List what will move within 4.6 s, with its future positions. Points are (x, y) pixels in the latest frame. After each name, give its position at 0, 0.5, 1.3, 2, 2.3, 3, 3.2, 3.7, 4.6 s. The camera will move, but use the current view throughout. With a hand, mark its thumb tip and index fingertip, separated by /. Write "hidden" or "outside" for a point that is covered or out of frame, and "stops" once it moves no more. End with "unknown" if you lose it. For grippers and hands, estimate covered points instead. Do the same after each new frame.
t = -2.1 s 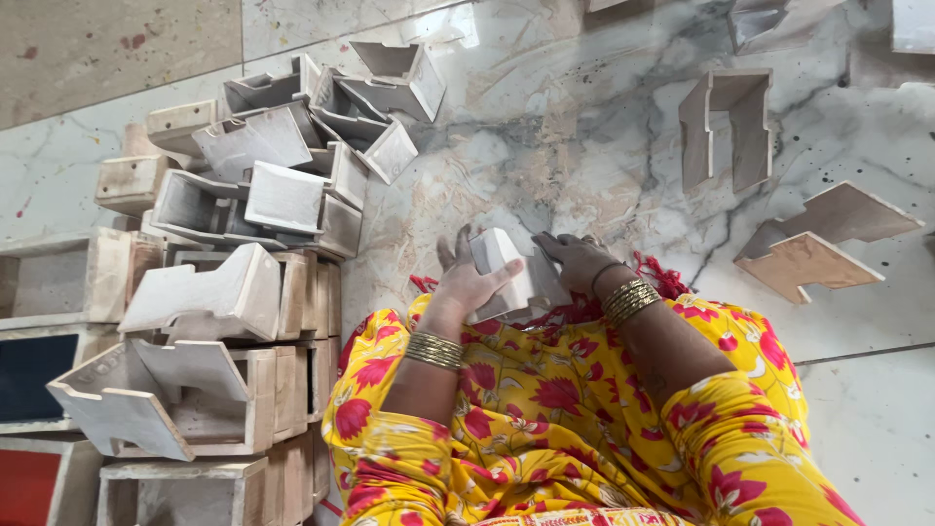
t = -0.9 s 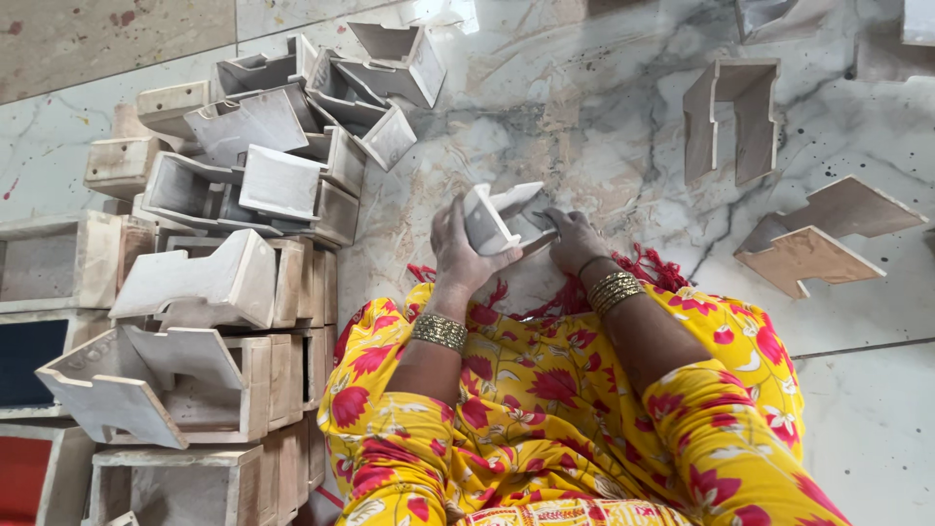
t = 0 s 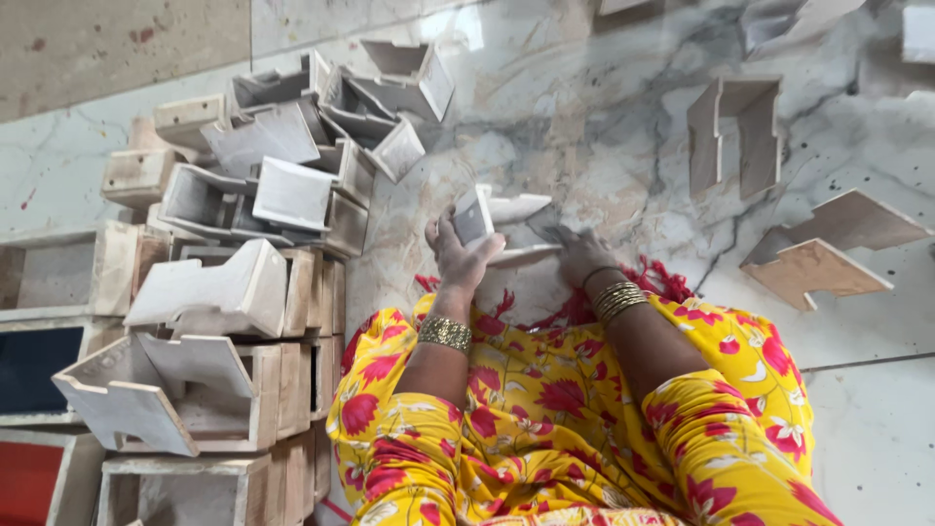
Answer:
white U-shaped wooden holder: (504, 225) (522, 232) (506, 239) (509, 245) (520, 240) (527, 240) (532, 234) (540, 226) (583, 241)
dark sandpaper piece: (552, 231) (566, 184) (534, 221) (552, 234) (543, 240) hidden hidden hidden hidden
left hand: (498, 238)/(448, 205) (529, 260)/(483, 199) (509, 242)/(457, 201) (496, 253)/(462, 201) (510, 266)/(478, 204) (527, 262)/(487, 198) (528, 261)/(491, 197) (539, 254)/(488, 207) (595, 269)/(526, 205)
right hand: (562, 259)/(547, 225) (577, 214)/(576, 163) (563, 260)/(527, 205) (565, 253)/(563, 244) (562, 258)/(544, 250) (509, 270)/(498, 266) (510, 312)/(518, 284) (516, 288)/(505, 275) (585, 297)/(561, 282)

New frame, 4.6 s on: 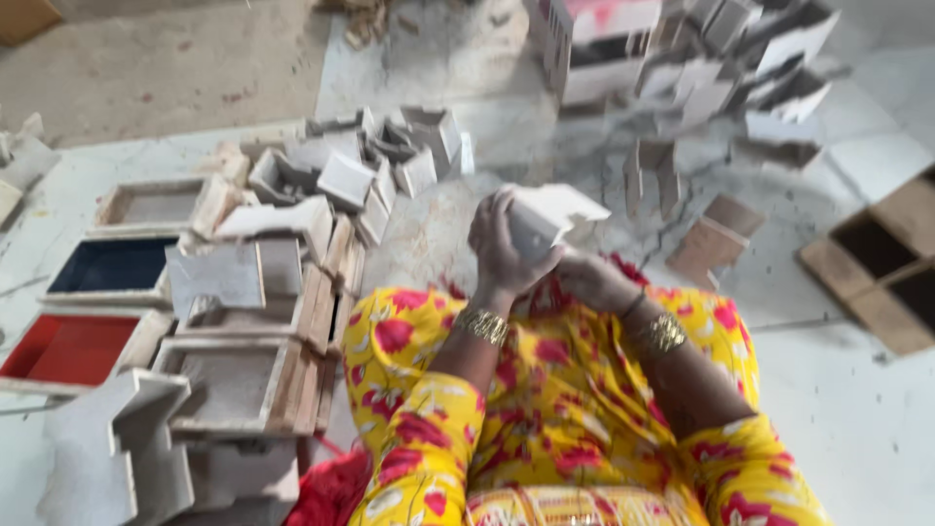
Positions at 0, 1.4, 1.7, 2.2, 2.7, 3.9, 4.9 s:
white U-shaped wooden holder: (549, 222) (522, 265) (533, 275) (507, 279) (518, 278) (531, 271) (531, 277)
dark sandpaper piece: hidden hidden hidden (508, 287) (520, 301) (520, 268) (522, 276)
left hand: (559, 248)/(511, 193) (482, 261)/(467, 265) (514, 275)/(484, 259) (495, 275)/(487, 256) (504, 275)/(494, 258) (520, 276)/(508, 265) (521, 280)/(509, 263)
right hand: (553, 282)/(534, 269) (506, 315)/(501, 314) (508, 319)/(499, 310) (511, 324)/(502, 304) (509, 326)/(512, 319) (512, 305)/(516, 281) (510, 312)/(515, 276)

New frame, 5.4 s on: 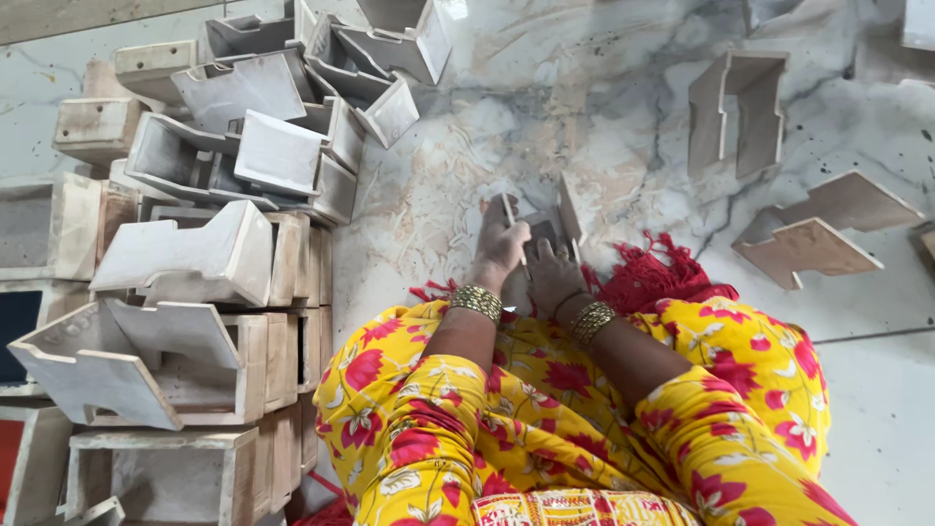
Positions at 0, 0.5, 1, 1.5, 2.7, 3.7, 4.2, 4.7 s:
white U-shaped wooden holder: (538, 228) (523, 210) (511, 220) (513, 204) (517, 212) stops
dark sandpaper piece: (541, 234) (551, 226) (562, 218) (533, 243) (559, 225) (577, 223) (570, 231) (555, 244)
left hand: (527, 222)/(520, 198) (479, 195)/(481, 179) (451, 191)/(485, 210) (519, 208)/(494, 190) (522, 225)/(471, 210) stops
right hand: (527, 274)/(527, 248) (577, 298)/(576, 282) (561, 251)/(563, 203) (544, 283)/(532, 233) (562, 279)/(544, 229) (578, 271)/(561, 230) (568, 278)/(577, 218) (569, 276)/(547, 241)

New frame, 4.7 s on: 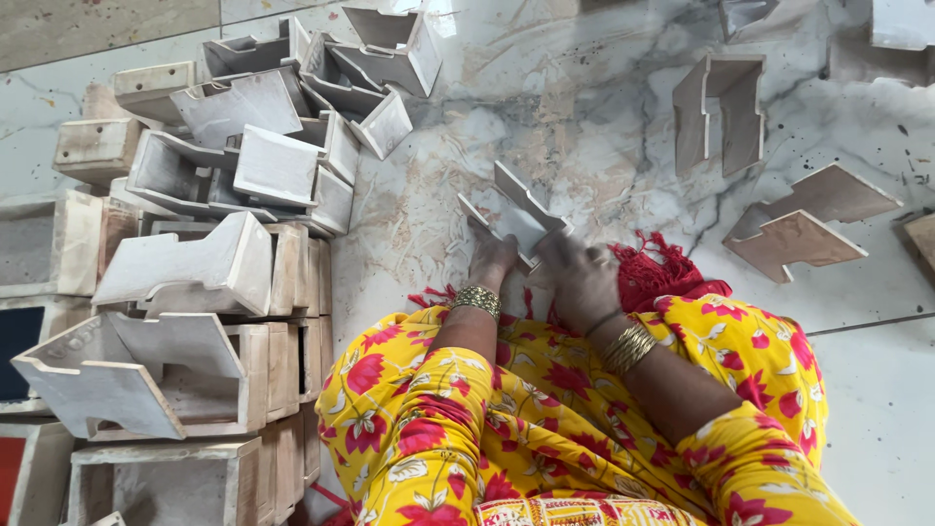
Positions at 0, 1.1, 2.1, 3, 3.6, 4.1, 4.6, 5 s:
dark sandpaper piece: (551, 248) (531, 269) (518, 282) (535, 265) (529, 264) (526, 263) (508, 275) (590, 222)
left hand: (512, 235)/(462, 217) (512, 240)/(482, 216) (509, 237)/(464, 217) (504, 236)/(466, 213) (507, 228)/(468, 204) (503, 228)/(481, 203) (502, 232)/(480, 206) (501, 226)/(485, 198)
right hand: (565, 279)/(543, 247) (554, 299)/(528, 258) (543, 307)/(519, 266) (556, 288)/(539, 255) (545, 286)/(533, 244) (545, 295)/(528, 262) (538, 301)/(518, 255) (587, 238)/(594, 196)

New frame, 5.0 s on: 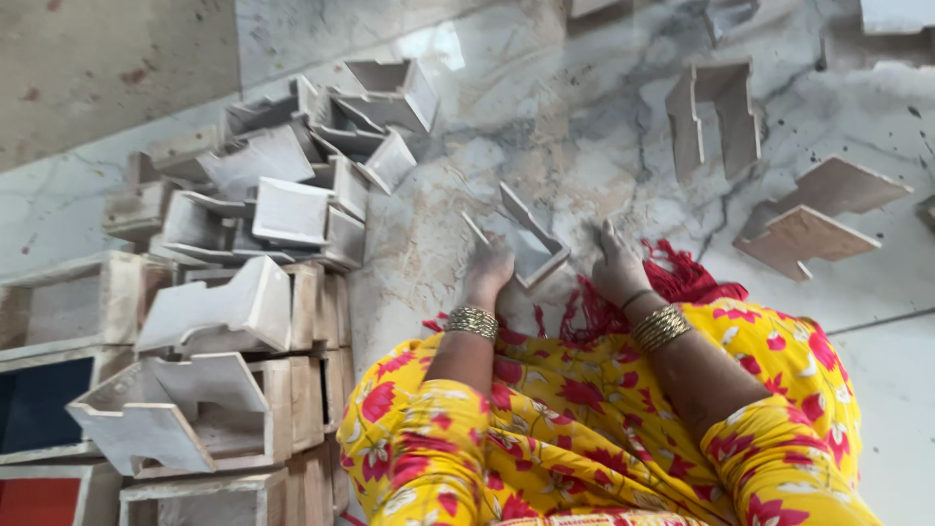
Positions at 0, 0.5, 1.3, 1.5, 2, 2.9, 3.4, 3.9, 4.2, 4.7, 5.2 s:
white U-shaped wooden holder: (520, 241) (509, 227) (520, 229) (517, 228) (523, 228) (523, 222) (517, 221) (526, 229) (513, 220) (527, 231) (547, 229)
dark sandpaper piece: (600, 234) (553, 251) (567, 252) (557, 257) (583, 251) (532, 259) (546, 250) (587, 245) (544, 251) hidden hidden
left hand: (512, 245)/(495, 220) (541, 261)/(539, 261) (535, 282)/(528, 260) (539, 278)/(524, 267) (534, 272)/(525, 263) (545, 267)/(540, 252) (549, 275)/(537, 261) (557, 282)/(546, 258) (535, 236)/(535, 237) (536, 240)/(516, 226) (517, 219)/(535, 235)
right hand: (600, 250)/(602, 208) (559, 278)/(539, 233) (574, 287)/(571, 238) (571, 292)/(570, 251) (578, 279)/(597, 233) (558, 296)/(529, 253) (578, 293)/(564, 272) (582, 263)/(581, 212) (560, 292)/(529, 242) (575, 260)/(574, 229) (541, 301)/(521, 255)

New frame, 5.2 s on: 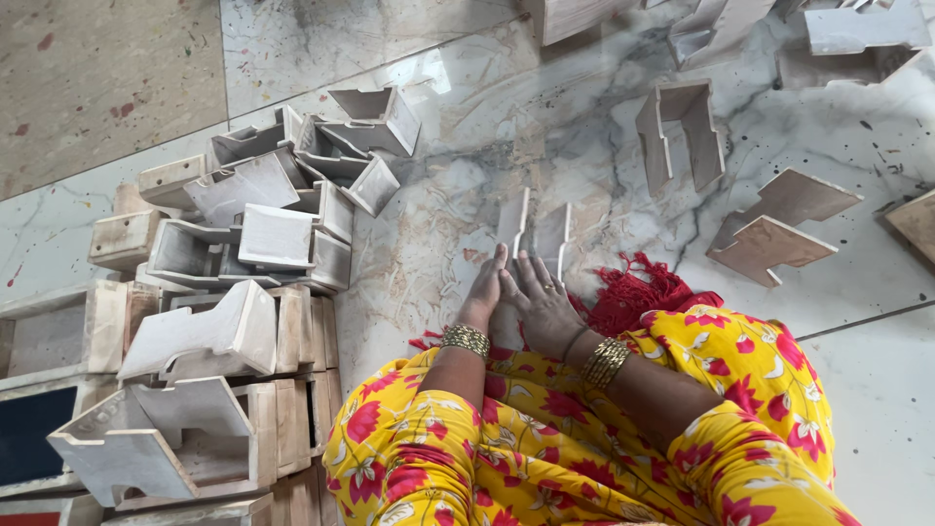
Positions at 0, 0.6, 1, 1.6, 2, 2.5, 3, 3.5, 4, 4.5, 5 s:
white U-shaped wooden holder: (532, 245) (502, 255) (514, 252) (510, 249) (506, 253) (509, 257) (508, 256) (511, 267) (520, 264) (508, 259) (528, 270)
dark sandpaper piece: hidden hidden hidden hidden hidden (560, 260) (564, 259) (556, 279) (546, 264) (534, 247) (589, 248)
left hand: (502, 237)/(520, 251) (493, 247)/(498, 260) (515, 252)/(505, 236) (499, 249)/(478, 250) (500, 246)/(468, 245) (500, 247)/(471, 248) (495, 249)/(468, 250) (498, 258)/(506, 256) (537, 318)/(481, 250) (514, 302)/(482, 242) (494, 317)/(499, 258)
right hand: (528, 317)/(506, 272) (526, 299)/(523, 250) (524, 318)/(519, 268) (533, 325)/(516, 276) (532, 308)/(547, 256) (533, 307)/(554, 251) (569, 295)/(565, 246) (561, 298)/(563, 281) (539, 317)/(534, 272) (568, 281)/(543, 242) (585, 250)/(588, 229)

